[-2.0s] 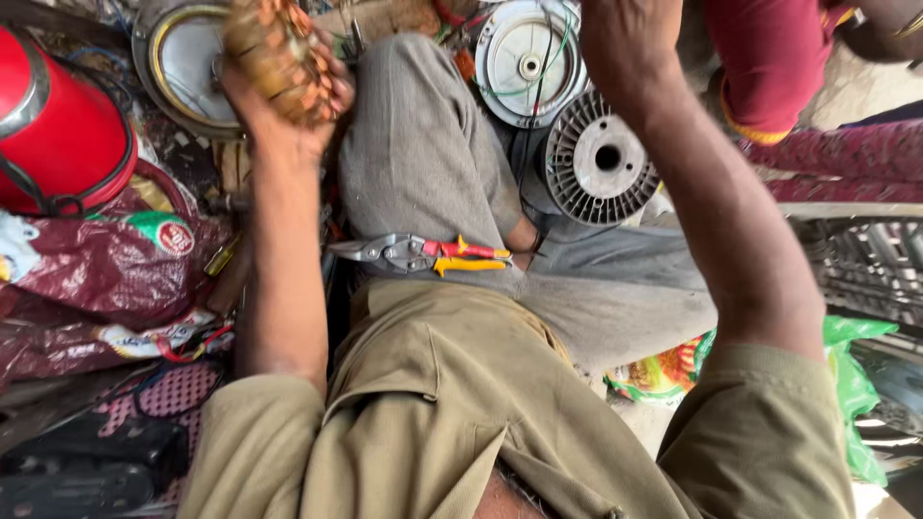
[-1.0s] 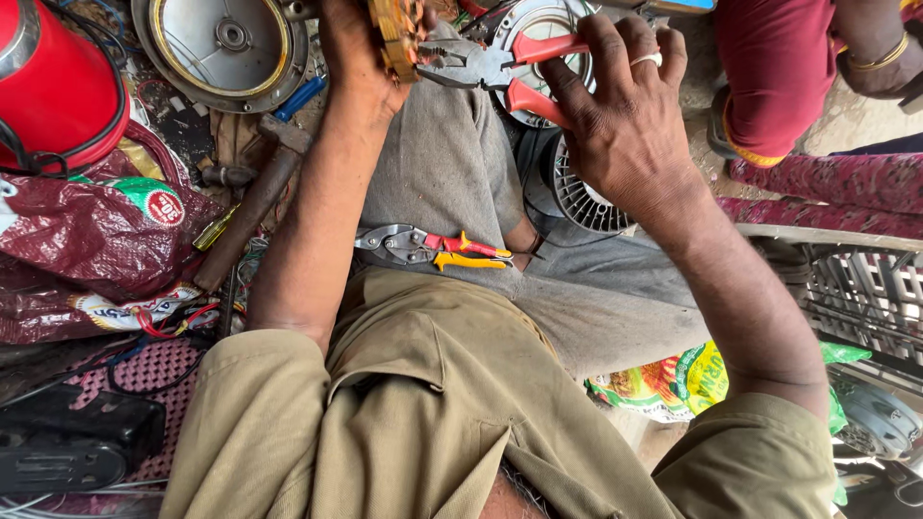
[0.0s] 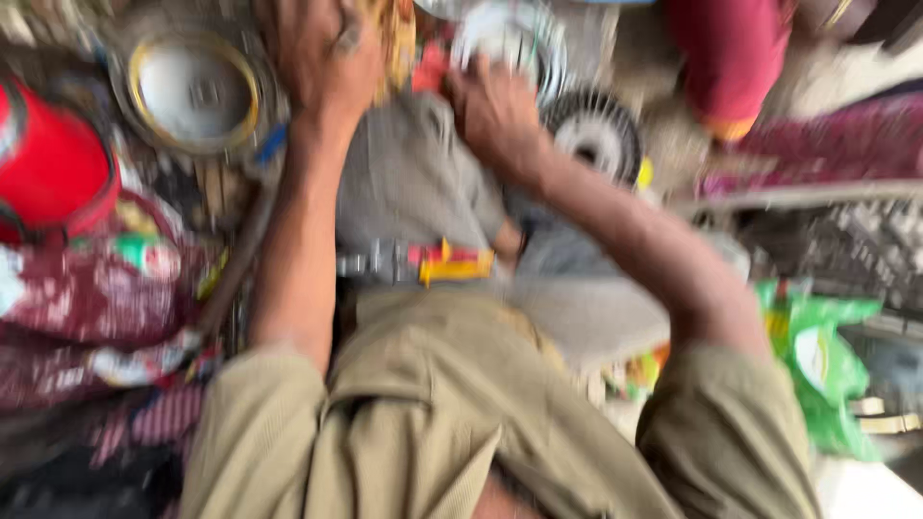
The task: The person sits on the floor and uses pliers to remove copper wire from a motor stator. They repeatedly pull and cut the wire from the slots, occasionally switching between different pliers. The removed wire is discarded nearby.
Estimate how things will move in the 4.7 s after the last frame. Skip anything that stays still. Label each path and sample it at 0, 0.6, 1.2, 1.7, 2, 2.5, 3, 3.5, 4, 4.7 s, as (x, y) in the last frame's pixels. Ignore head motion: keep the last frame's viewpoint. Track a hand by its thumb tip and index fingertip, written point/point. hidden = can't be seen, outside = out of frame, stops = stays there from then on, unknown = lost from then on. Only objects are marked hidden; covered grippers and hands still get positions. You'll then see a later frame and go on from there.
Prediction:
copper-wound motor stator: (389, 40) (300, 68) (336, 30) (315, 39) (348, 43) (369, 42) (282, 73) (301, 90) (351, 74) (283, 78)
red-handled pliers: (433, 66) outside (444, 87) (431, 144) (446, 149) (434, 122) outside (514, 46) (444, 105) (386, 181)
left hand: (356, 11)/outside (257, 63)/(309, 45) (300, 10)/outside (264, 37)/(296, 14) (312, 42)/outside (327, 29)/outside (238, 52)/(274, 53) (259, 84)/(314, 64) (304, 39)/(338, 32) (269, 56)/(290, 45)
right hand: (454, 91)/(462, 72) (551, 15)/outside (500, 110)/(486, 61) (440, 187)/(447, 193) (459, 193)/(454, 188) (444, 153)/(453, 139) (553, 13)/(561, 8) (536, 83)/(531, 56) (487, 134)/(486, 87) (404, 229)/(406, 224)

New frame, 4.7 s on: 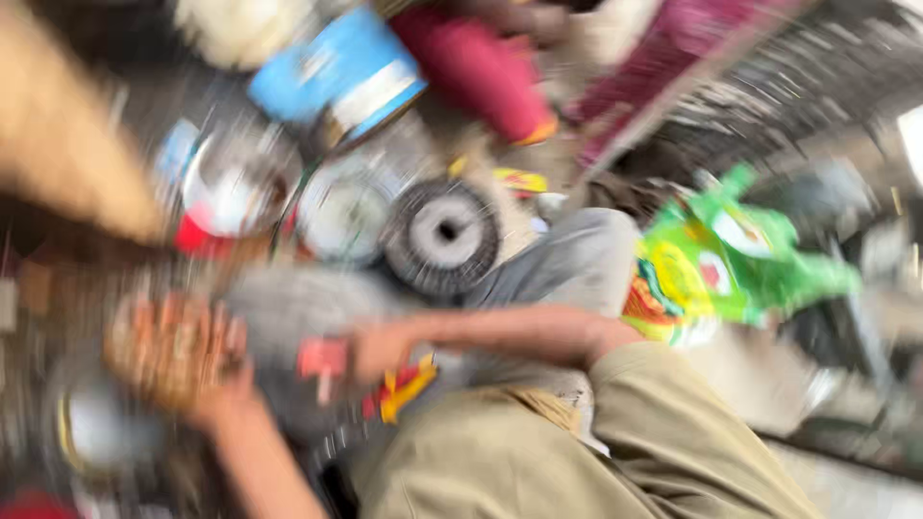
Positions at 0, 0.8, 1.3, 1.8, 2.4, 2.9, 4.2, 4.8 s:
copper-wound motor stator: (173, 349) (118, 316) (177, 362) (191, 349) (219, 321) (220, 323) (190, 303) (162, 391)
red-handled pliers: (314, 358) (270, 202) (297, 160) (328, 202) (305, 305) (309, 302) (274, 318) (309, 155)
left hand: (149, 344)/(165, 321) (77, 312)/(87, 285) (140, 375)/(185, 331) (160, 363)/(196, 316) (172, 328)/(210, 290) (169, 331)/(200, 296) (151, 300)/(117, 294) (123, 406)/(159, 367)
right hand: (356, 384)/(356, 377) (306, 232)/(307, 211) (331, 159)/(329, 145) (375, 220)/(364, 216) (368, 285)/(329, 285) (363, 293)/(342, 283) (305, 326)/(304, 314) (357, 156)/(356, 141)

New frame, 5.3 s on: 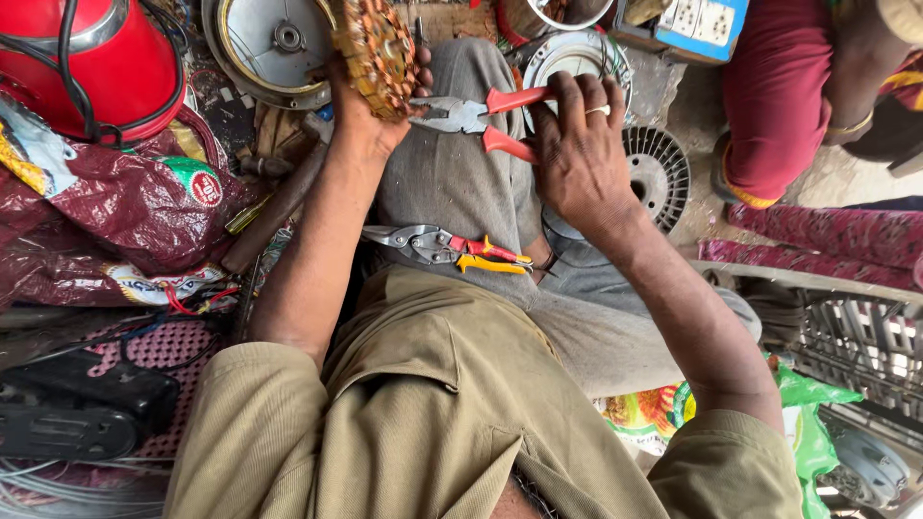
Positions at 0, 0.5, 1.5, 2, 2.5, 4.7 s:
copper-wound motor stator: (378, 55) (398, 80) (327, 46) (346, 76) (380, 52) (411, 43)
red-handled pliers: (482, 117) (487, 132) (586, 51) (532, 90) (478, 106) (480, 94)
left hand: (342, 41)/(407, 44) (358, 38)/(397, 44) outside/(326, 18) (307, 49)/(372, 44) (336, 24)/(394, 16) outside
right hand: (534, 142)/(541, 99) (523, 169)/(533, 148) (606, 96)/(610, 87) (587, 109)/(591, 91) (537, 125)/(538, 80) (503, 121)/(515, 105)

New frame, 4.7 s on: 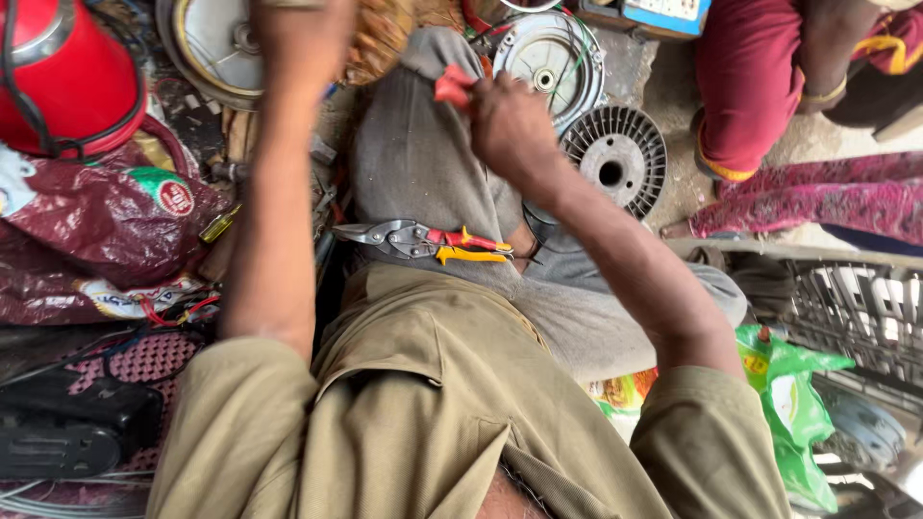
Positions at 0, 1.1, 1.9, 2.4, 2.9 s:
copper-wound motor stator: (375, 36) (332, 54) (393, 53) (273, 61) (300, 81)
red-handled pliers: (450, 84) (434, 101) (443, 132) (515, 76) (591, 6)
left hand: outside (285, 15)/(342, 15) (348, 17)/outside outside/(260, 18) (250, 68)/(317, 47)
right hand: (475, 109)/(487, 93) (474, 123)/(482, 79) (449, 162)/(458, 144) (516, 118)/(522, 101) (616, 54)/(603, 24)

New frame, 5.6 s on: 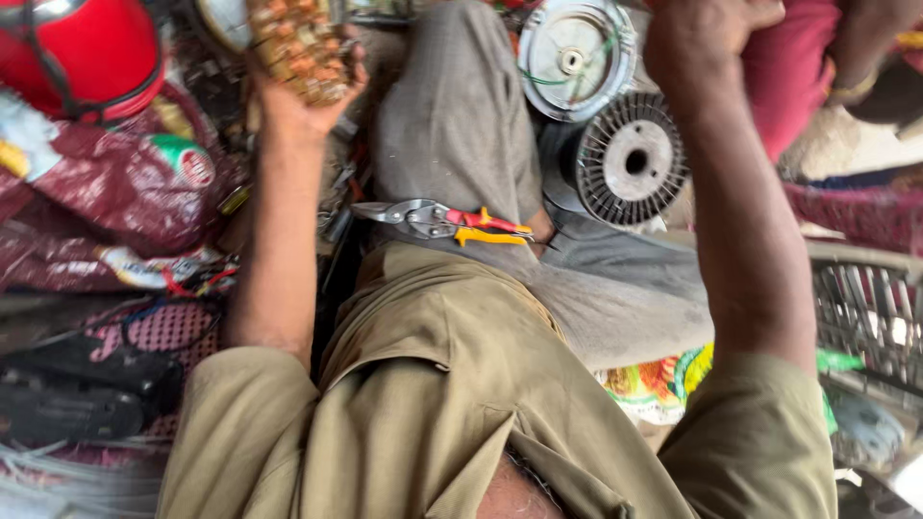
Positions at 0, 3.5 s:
copper-wound motor stator: (300, 46) (289, 72)
left hand: (259, 22)/(326, 8) (242, 24)/(318, 30)

